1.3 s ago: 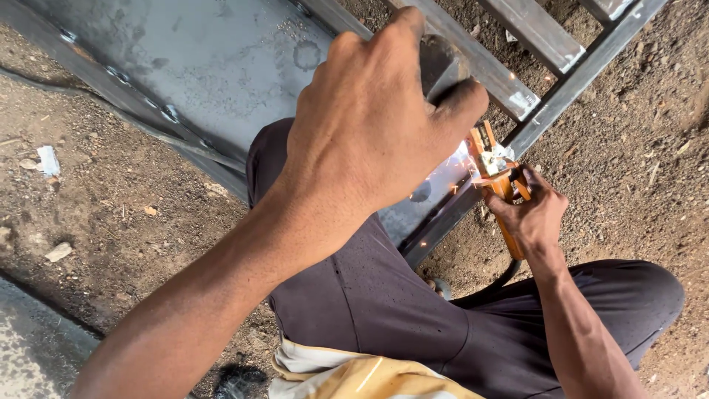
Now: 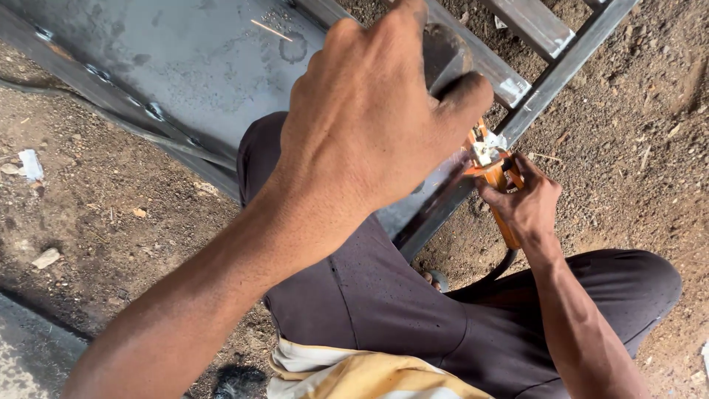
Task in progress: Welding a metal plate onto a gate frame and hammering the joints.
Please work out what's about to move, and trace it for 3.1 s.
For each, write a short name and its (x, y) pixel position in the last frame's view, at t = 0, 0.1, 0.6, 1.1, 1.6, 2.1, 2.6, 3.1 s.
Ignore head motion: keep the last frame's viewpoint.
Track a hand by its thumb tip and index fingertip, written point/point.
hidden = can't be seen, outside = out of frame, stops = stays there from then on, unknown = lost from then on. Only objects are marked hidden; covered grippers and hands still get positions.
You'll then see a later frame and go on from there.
orange welding electrode holder: (494, 177) (498, 175) (513, 199) stops
dark welding glass: (444, 55) (438, 54) (439, 54) (467, 48) (467, 53) (480, 53) (479, 60) (489, 61)
left hand: (473, 76)/(429, 27) (471, 75)/(427, 28) (466, 74)/(434, 37) (496, 77)/outside (504, 73)/outside (503, 82)/(459, 5) (507, 87)/(468, 0) (512, 87)/(472, 1)
right hand: (480, 184)/(511, 152) (490, 187)/(521, 157) (504, 208)/(533, 183) (498, 202)/(527, 175) (502, 200)/(530, 178) (508, 204)/(526, 183) (502, 203)/(531, 181) (501, 205)/(531, 180)

